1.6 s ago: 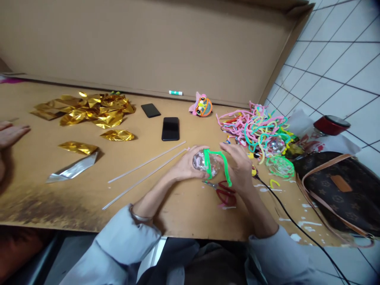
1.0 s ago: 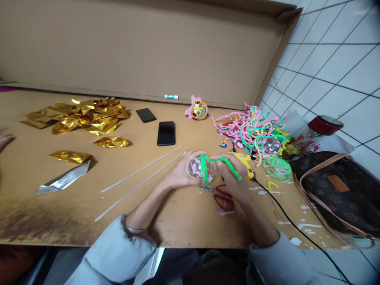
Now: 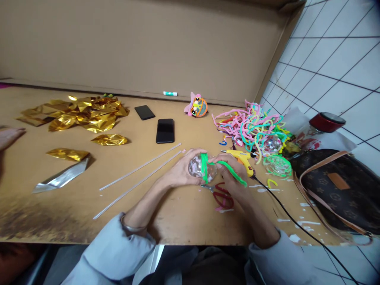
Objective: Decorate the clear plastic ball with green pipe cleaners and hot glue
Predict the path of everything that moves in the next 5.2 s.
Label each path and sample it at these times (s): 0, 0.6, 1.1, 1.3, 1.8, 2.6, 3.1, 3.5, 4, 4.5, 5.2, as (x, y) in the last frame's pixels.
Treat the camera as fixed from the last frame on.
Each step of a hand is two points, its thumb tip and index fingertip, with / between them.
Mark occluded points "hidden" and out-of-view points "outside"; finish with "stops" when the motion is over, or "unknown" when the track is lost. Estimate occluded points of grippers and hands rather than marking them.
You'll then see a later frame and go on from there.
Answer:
green pipe cleaner: (224, 164) (224, 163) (224, 163) (223, 164) (221, 165) (221, 166) (220, 167) (220, 167) (219, 167) (217, 168) (210, 178)
left hand: (205, 183)/(207, 153) (205, 183)/(209, 157) (204, 183)/(209, 157) (205, 183)/(209, 158) (204, 182)/(209, 158) (203, 183)/(209, 159) (203, 183)/(209, 159) (204, 183)/(210, 161) (204, 182)/(209, 163) stops
right hand: (218, 163)/(210, 165) (217, 164)/(208, 165) (217, 164)/(208, 166) (216, 164)/(208, 166) (215, 166)/(208, 166) (214, 167)/(207, 168) (214, 168)/(207, 168) (214, 169)/(207, 169) (214, 167)/(207, 168) (213, 168)/(206, 168) (212, 171)/(205, 172)

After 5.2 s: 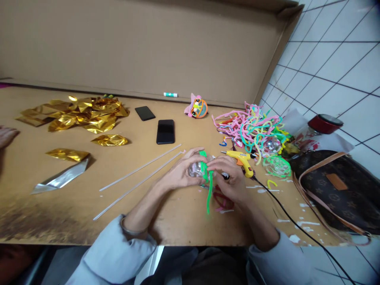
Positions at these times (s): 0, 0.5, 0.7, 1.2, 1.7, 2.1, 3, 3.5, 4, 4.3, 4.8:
right hand: (213, 171)/(206, 172) (218, 161)/(208, 158) (216, 162)/(207, 159) (218, 160)/(208, 159) (216, 161)/(206, 157) (215, 163)/(204, 159) (215, 162)/(206, 156) (216, 162)/(205, 155) (216, 162)/(205, 157) (216, 163)/(205, 159) (218, 162)/(208, 155)

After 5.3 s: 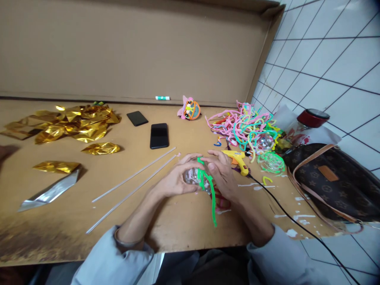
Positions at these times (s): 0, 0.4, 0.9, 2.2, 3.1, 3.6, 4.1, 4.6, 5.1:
green pipe cleaner: (210, 181) (210, 181) (211, 181) (211, 172) (211, 182) stops
left hand: (201, 189)/(205, 171) (201, 189)/(205, 171) (202, 190)/(205, 170) (202, 183)/(201, 161) (203, 191)/(205, 173) stops
right hand: (210, 164)/(200, 160) (210, 165)/(199, 162) (210, 164)/(200, 158) (207, 168)/(203, 168) (214, 168)/(205, 155) (211, 162)/(199, 158) (211, 164)/(199, 160) stops

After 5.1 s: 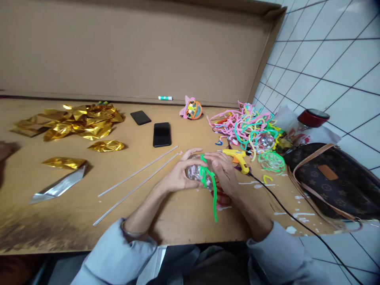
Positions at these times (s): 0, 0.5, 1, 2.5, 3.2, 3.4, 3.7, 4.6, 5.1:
clear plastic ball: (200, 173) (201, 171) (200, 173) (200, 171) (200, 172) (200, 173) (199, 170) (196, 162) (195, 162)
green pipe cleaner: (213, 177) (215, 183) (213, 175) (214, 175) (213, 176) (213, 176) (212, 171) (199, 147) (199, 145)
yellow hot glue gun: (238, 157) (238, 157) (238, 157) (238, 157) (238, 157) (238, 157) (238, 157) (235, 154) (241, 144)
left hand: (204, 186)/(206, 168) (206, 189)/(209, 175) (204, 185)/(205, 167) (205, 185)/(207, 166) (204, 185)/(207, 167) (204, 185)/(206, 166) (204, 183)/(205, 163) (199, 165)/(193, 149) (199, 164)/(194, 149)
right hand: (213, 161)/(201, 160) (215, 157)/(203, 157) (214, 160)/(200, 160) (216, 159)/(203, 153) (214, 160)/(201, 158) (212, 162)/(201, 159) (213, 162)/(201, 158) (231, 157)/(243, 158) (238, 150)/(248, 145)

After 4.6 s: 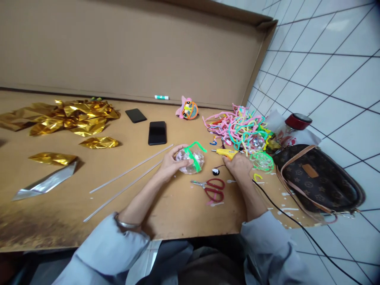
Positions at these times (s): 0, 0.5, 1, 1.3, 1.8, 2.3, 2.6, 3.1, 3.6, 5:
green pipe cleaner: (194, 146) (194, 144) (195, 143) (196, 144) (196, 143) (194, 142) (196, 144) (200, 148) stops
yellow hot glue gun: (229, 154) (234, 144) (234, 143) (244, 139) (227, 150) (241, 141) (230, 138) (223, 144) stops
right hand: (225, 157)/(236, 157) (231, 150)/(241, 145) (231, 148)/(238, 149) (233, 146)/(241, 149) (222, 153)/(225, 156) (235, 149)/(243, 147) (229, 148)/(237, 142) (222, 154)/(226, 152) (224, 154)/(226, 154) (225, 156)/(226, 155)

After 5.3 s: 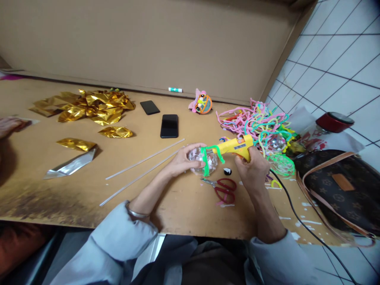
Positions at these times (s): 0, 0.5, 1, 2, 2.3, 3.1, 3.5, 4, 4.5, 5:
yellow hot glue gun: (239, 146) (239, 146) (239, 145) (248, 143) (240, 145) (237, 146) (237, 146) (238, 148) (237, 152) (246, 157)
right hand: (240, 155)/(240, 155) (241, 156)/(241, 156) (241, 156)/(241, 156) (243, 152)/(252, 156) (238, 154)/(247, 158) (236, 155)/(239, 157) (236, 154)/(239, 157) (236, 157)/(238, 161) (234, 153)/(239, 148) (217, 152)/(209, 150)

